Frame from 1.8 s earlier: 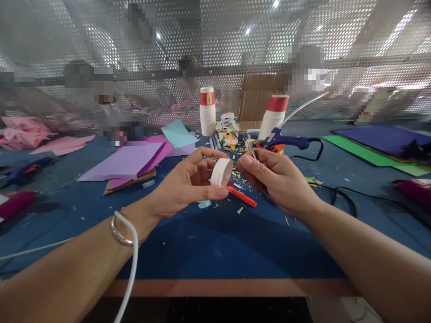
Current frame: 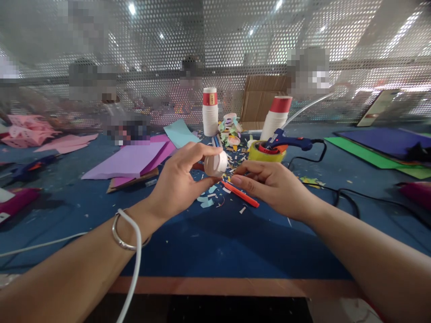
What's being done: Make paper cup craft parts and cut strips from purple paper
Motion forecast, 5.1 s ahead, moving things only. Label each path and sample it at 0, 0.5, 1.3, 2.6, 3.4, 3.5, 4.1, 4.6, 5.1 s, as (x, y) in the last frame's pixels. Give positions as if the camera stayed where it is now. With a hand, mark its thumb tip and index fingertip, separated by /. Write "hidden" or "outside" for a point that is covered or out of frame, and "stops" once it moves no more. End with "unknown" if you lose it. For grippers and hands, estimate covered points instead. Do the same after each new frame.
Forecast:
wide white paper cup base: (216, 164) (215, 166) (217, 169) (219, 181) (222, 198) (223, 202) (225, 205) (226, 200) (225, 187)
small dark metal snips: hidden hidden hidden (236, 170) (244, 179) (242, 181) (245, 174) (246, 171) (244, 170)
left hand: (222, 178)/(224, 156) (212, 174)/(224, 158) (220, 182)/(224, 161) (227, 179)/(224, 185) (235, 199)/(228, 202) (234, 202)/(229, 206) (243, 205)/(229, 208) (243, 200)/(222, 205) (239, 183)/(226, 193)
right hand: (227, 178)/(238, 190) (227, 181)/(239, 191) (232, 171)/(247, 187) (230, 175)/(245, 182) (226, 193)/(239, 194) (225, 198)/(240, 199) (236, 195)/(250, 200) (235, 194)/(251, 194) (240, 170)/(246, 184)

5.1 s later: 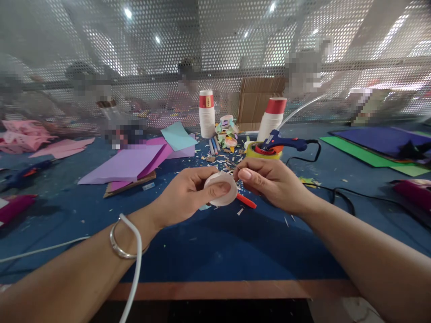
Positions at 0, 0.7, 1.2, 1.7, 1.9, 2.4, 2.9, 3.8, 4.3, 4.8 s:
small dark metal snips: (240, 172) (242, 181) (245, 185) (244, 186) (244, 186) (245, 184) (247, 178) (243, 182) stops
left hand: (234, 185)/(222, 195) (229, 186)/(216, 194) (229, 191)/(213, 201) (233, 193)/(220, 202) (233, 195)/(217, 203) (233, 194)/(216, 203) (234, 184)/(222, 188) (236, 187)/(220, 198) (233, 192)/(217, 198) (236, 191)/(216, 198)
right hand: (235, 173)/(242, 186) (227, 190)/(244, 193) (227, 193)/(247, 197) (227, 193)/(252, 197) (227, 193)/(252, 197) (227, 192)/(252, 198) (229, 181)/(251, 192) (226, 185)/(251, 195) (223, 189)/(248, 197) (221, 184)/(247, 196)

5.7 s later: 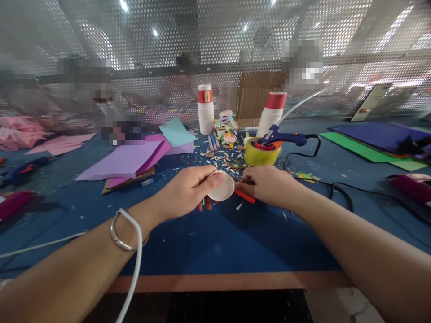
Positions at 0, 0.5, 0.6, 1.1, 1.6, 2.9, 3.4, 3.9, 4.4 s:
wide white paper cup base: (220, 187) (221, 187) (221, 186) (218, 185) (230, 178) (223, 209) stops
small white paper cup base: hidden hidden hidden hidden hidden (213, 168) (220, 172) (217, 173) (203, 161)
small dark metal snips: (244, 181) (242, 181) (242, 181) (251, 198) stops
left hand: (229, 175)/(219, 192) (225, 176)/(231, 167) (226, 175)/(231, 169) (225, 171)/(228, 172) (226, 168)/(236, 162) (219, 174)/(218, 154) (228, 183)/(225, 159) (227, 190)/(222, 163) (216, 171)/(203, 152)
right hand: (234, 183)/(250, 189) (238, 184)/(246, 185) (238, 184)/(246, 185) (233, 170)/(245, 180) (239, 167)/(248, 181) (228, 178)/(237, 188) (231, 173)/(237, 184) (230, 172)/(235, 182) (235, 182)/(239, 187)

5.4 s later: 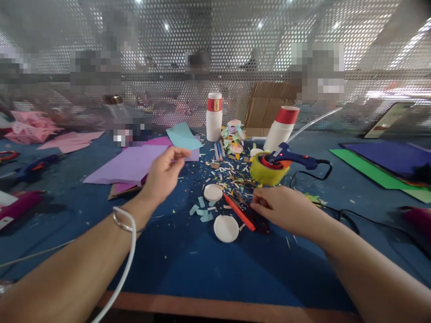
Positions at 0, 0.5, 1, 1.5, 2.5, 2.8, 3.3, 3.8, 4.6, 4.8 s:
blue hot glue gun: (292, 157) (292, 157) (292, 157) (292, 157) (292, 157) (287, 155) (298, 148) (277, 151) (264, 160) (264, 160)
small brown cardboard piece: (215, 165) (215, 165) (219, 161) (224, 157) (209, 183) (207, 182) (210, 184) (213, 182) (215, 187) (215, 186)
left hand: (186, 159)/(191, 155) (175, 172)/(179, 173) (218, 165)/(215, 170) (225, 161)/(227, 160) (216, 186)/(217, 183) (215, 182)/(217, 181) (220, 186)/(220, 178) (219, 192)/(214, 177) (225, 196)/(219, 182) (225, 196)/(219, 182)
right hand: (255, 203)/(260, 209) (257, 201)/(261, 209) (254, 201)/(258, 207) (252, 194)/(254, 201) (290, 153)/(293, 156) (281, 161)/(293, 154) (294, 157)/(310, 146) (276, 168)/(288, 152) (267, 174)/(271, 162) (268, 174)/(272, 162)

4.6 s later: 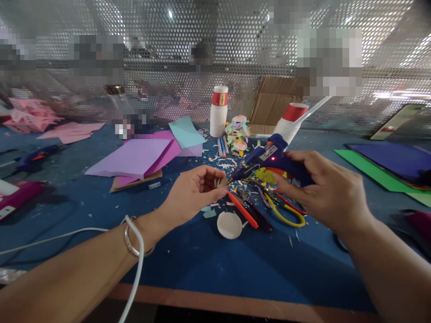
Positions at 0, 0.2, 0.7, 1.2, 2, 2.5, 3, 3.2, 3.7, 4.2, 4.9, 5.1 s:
blue hot glue gun: (273, 157) (273, 157) (273, 157) (272, 157) (273, 157) (312, 141) (296, 151) (299, 151) (307, 159) stops
small brown cardboard piece: (221, 183) (221, 182) (220, 182) (220, 181) (218, 177) (216, 174) (218, 175) (218, 175) (217, 174) (204, 162) (206, 167) (202, 167)
left hand: (230, 192)/(224, 178) (230, 192)/(224, 178) (228, 191)/(222, 178) (229, 191)/(223, 178) (226, 184)/(219, 171) (224, 181)/(218, 169) (227, 183)/(219, 171) (227, 184)/(219, 171) (223, 183)/(217, 168) (212, 171)/(204, 156) (214, 176)/(206, 162) (210, 175)/(204, 163)
right hand: (274, 172)/(280, 159) (276, 171)/(280, 160) (276, 172)/(279, 160) (277, 170)/(281, 159) (275, 171)/(282, 159) (309, 154)/(323, 143) (290, 162)/(302, 151) (293, 155)/(305, 144) (241, 204)/(245, 209) (245, 206)/(251, 210) (274, 174)/(278, 180) (274, 179)/(282, 185)

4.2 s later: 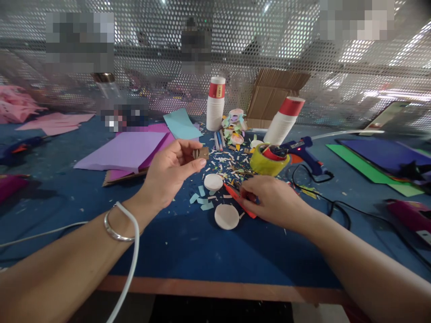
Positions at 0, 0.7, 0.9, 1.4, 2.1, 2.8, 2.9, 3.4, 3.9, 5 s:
small white paper cup base: (213, 182) (213, 182) (213, 182) (213, 182) (220, 181) (220, 193) (220, 193) (220, 193) (220, 193) hidden
small brown cardboard piece: (201, 154) (203, 160) (199, 160) (196, 168) (197, 170) (198, 171) (198, 171) (198, 171) (198, 171) hidden
light purple paper sheet: (123, 151) (123, 151) (123, 151) (123, 151) (123, 151) (109, 150) (109, 150) (120, 147) (157, 111) (238, 117)
left hand: (210, 163)/(202, 148) (212, 168)/(204, 154) (207, 167)/(201, 156) (205, 174)/(200, 167) (218, 189)/(216, 190) (161, 163)/(159, 156) (160, 155)/(158, 156) (159, 160)/(153, 145) (112, 113)/(125, 105) (158, 112)/(138, 113)
right hand: (241, 198)/(248, 202) (270, 167)/(273, 172) (270, 171)/(277, 177) (256, 185)/(262, 190) (253, 186)/(258, 191) (252, 184)/(258, 190) (253, 184)/(259, 190) (253, 184)/(258, 190) (254, 180)/(258, 186) (287, 146)/(291, 157)

